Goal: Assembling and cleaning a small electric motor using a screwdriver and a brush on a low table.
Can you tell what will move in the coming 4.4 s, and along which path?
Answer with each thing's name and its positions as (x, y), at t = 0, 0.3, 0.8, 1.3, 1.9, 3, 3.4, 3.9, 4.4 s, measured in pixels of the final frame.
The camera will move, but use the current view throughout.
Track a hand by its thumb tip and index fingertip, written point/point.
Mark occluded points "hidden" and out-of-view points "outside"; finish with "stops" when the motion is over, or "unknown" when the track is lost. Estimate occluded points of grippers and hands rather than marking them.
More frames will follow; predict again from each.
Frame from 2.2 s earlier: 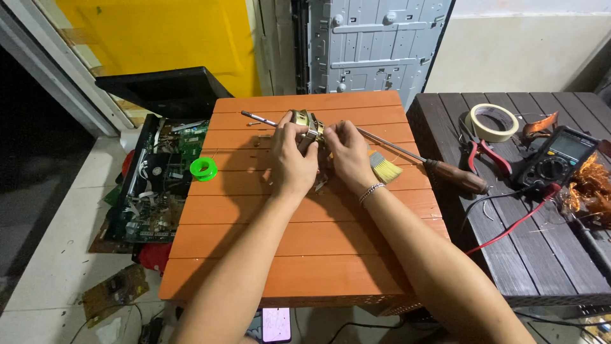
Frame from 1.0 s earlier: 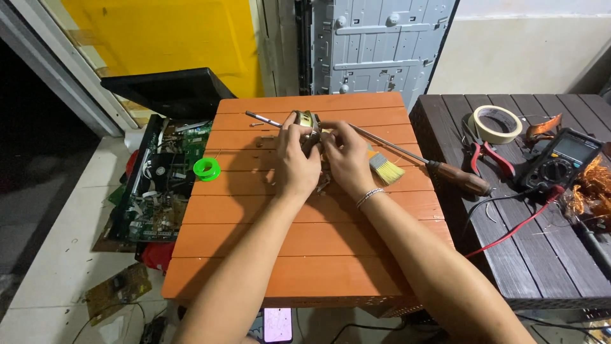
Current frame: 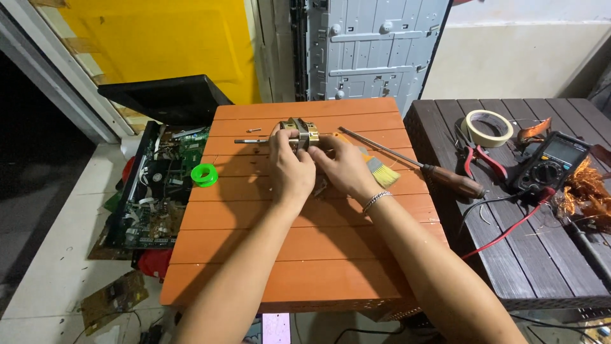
small brass-colored electric motor: (300, 135) (300, 140) (303, 144) (302, 151) (290, 144) (284, 145) (289, 144) (291, 146) (293, 166)
long screwdriver with brown handle: (422, 167) (422, 167) (422, 167) (422, 167) (417, 169) (399, 151) (400, 155) (397, 162) (389, 146)
left hand: (301, 151)/(296, 135) (296, 159)/(291, 139) (301, 163)/(283, 130) (310, 176)/(311, 137) (306, 150)/(288, 131) (300, 146)/(279, 132) (302, 148)/(281, 131) (305, 146)/(284, 132) (280, 144)/(281, 142)
right hand: (310, 153)/(316, 142) (311, 167)/(315, 142) (319, 162)/(316, 143) (326, 154)/(324, 146) (386, 150)/(387, 152) (354, 142)/(356, 143) (347, 148)/(356, 141) (346, 149)/(358, 154) (349, 143)/(349, 141)

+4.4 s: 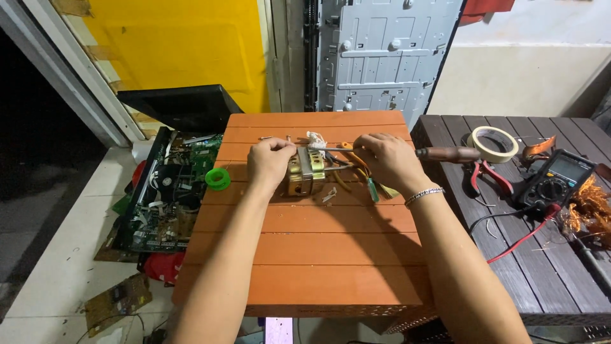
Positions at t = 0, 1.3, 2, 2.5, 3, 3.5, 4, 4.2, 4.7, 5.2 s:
long screwdriver with brown handle: (401, 153) (406, 165) (411, 174) (411, 175) (411, 178) (402, 177) (403, 179) (404, 179) (414, 177) (416, 171)
left hand: (293, 150)/(294, 148) (299, 151)/(299, 149) (302, 152)/(302, 149) (302, 155)/(303, 152) (335, 173)/(306, 153) (327, 177)/(306, 154) stops
right hand: (360, 151)/(360, 149) (348, 162)/(352, 157) (343, 163)/(345, 157) (344, 164)/(343, 160) (342, 160)/(345, 166) (367, 186)/(381, 171) (399, 184)/(395, 176) (400, 183)/(396, 177) (406, 177)/(408, 177) (392, 171)/(399, 169)

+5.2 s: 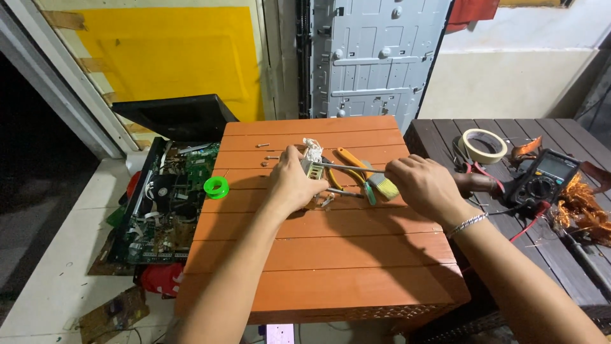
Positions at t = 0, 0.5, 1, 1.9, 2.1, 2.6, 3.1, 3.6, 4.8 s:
long screwdriver with brown handle: (411, 175) (409, 182) (414, 181) (360, 186) stops
small metal bolt: (272, 158) (272, 158) (272, 158) (272, 158) (272, 158) (272, 158) (272, 158) (272, 158) (341, 167)
left hand: (322, 184)/(303, 160) (323, 186)/(303, 161) (323, 185)/(303, 164) (325, 172)/(303, 160) (324, 171)/(302, 160) (322, 168)/(300, 159) (325, 164)/(301, 158) (261, 164)/(260, 155) (339, 168)/(338, 164)
right hand: (388, 175)/(394, 173) (370, 174)/(385, 184) (357, 174)/(367, 189) (340, 161)/(344, 156) (344, 154)/(348, 158) (343, 190)/(343, 185) (342, 187)/(347, 187) (345, 187)/(348, 186) (350, 169)/(347, 174)

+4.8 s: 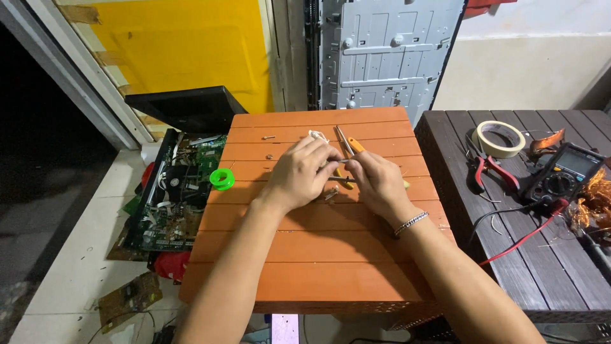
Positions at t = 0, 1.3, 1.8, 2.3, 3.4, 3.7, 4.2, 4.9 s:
long screwdriver with brown handle: (345, 144) (345, 144) (345, 144) (345, 144) (345, 144) (345, 144) (345, 144) (389, 190)
left hand: (339, 161)/(339, 158) (336, 153)/(331, 164) (338, 154)/(327, 166) (334, 151)/(328, 167) (300, 178)/(301, 173) (297, 177)/(299, 173) (294, 177)/(298, 171) (282, 174)/(287, 166)
right hand: (352, 163)/(349, 168) (343, 167)/(343, 162) (338, 168)/(345, 163) (338, 167)/(342, 166) (321, 178)/(325, 176) (319, 182)/(321, 176) (335, 172)/(323, 165) (384, 199)/(387, 161)

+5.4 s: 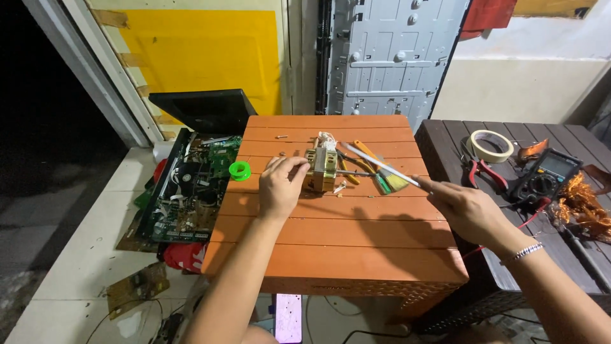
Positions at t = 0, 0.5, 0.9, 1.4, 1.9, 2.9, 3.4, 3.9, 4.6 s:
long screwdriver with brown handle: (427, 188) (421, 201) (419, 197) (418, 197) (419, 193) (416, 194) (415, 194) (417, 192) (417, 188)
right hand: (434, 203)/(416, 179) (422, 209)/(408, 201) (419, 202)/(402, 187) (424, 203)/(401, 187) (423, 199)/(403, 185) (424, 199)/(402, 185) (423, 201)/(401, 185) (422, 206)/(401, 182) (409, 189)/(410, 189)

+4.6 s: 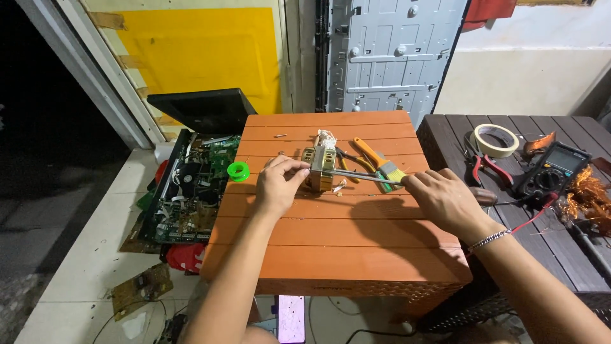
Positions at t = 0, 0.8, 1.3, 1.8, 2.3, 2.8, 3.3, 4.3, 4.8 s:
long screwdriver with brown handle: (417, 185) (420, 183) (422, 185) (428, 189) (427, 192) (423, 184) (423, 183) (399, 183) (377, 194)
left hand: (307, 173)/(308, 168) (306, 173)/(307, 168) (307, 173)/(308, 169) (308, 174)/(309, 169) (307, 175)/(309, 168) (309, 174)/(310, 169) (308, 174)/(310, 167) (311, 173)/(309, 169) (311, 165)/(302, 151)
right hand: (409, 187)/(410, 187) (409, 183)/(412, 187) (400, 185)/(398, 180) (383, 186)/(388, 177) (373, 177)/(381, 180) (360, 176)/(367, 176) (352, 174)/(368, 183) (389, 130)/(382, 132) (364, 153)/(374, 149)

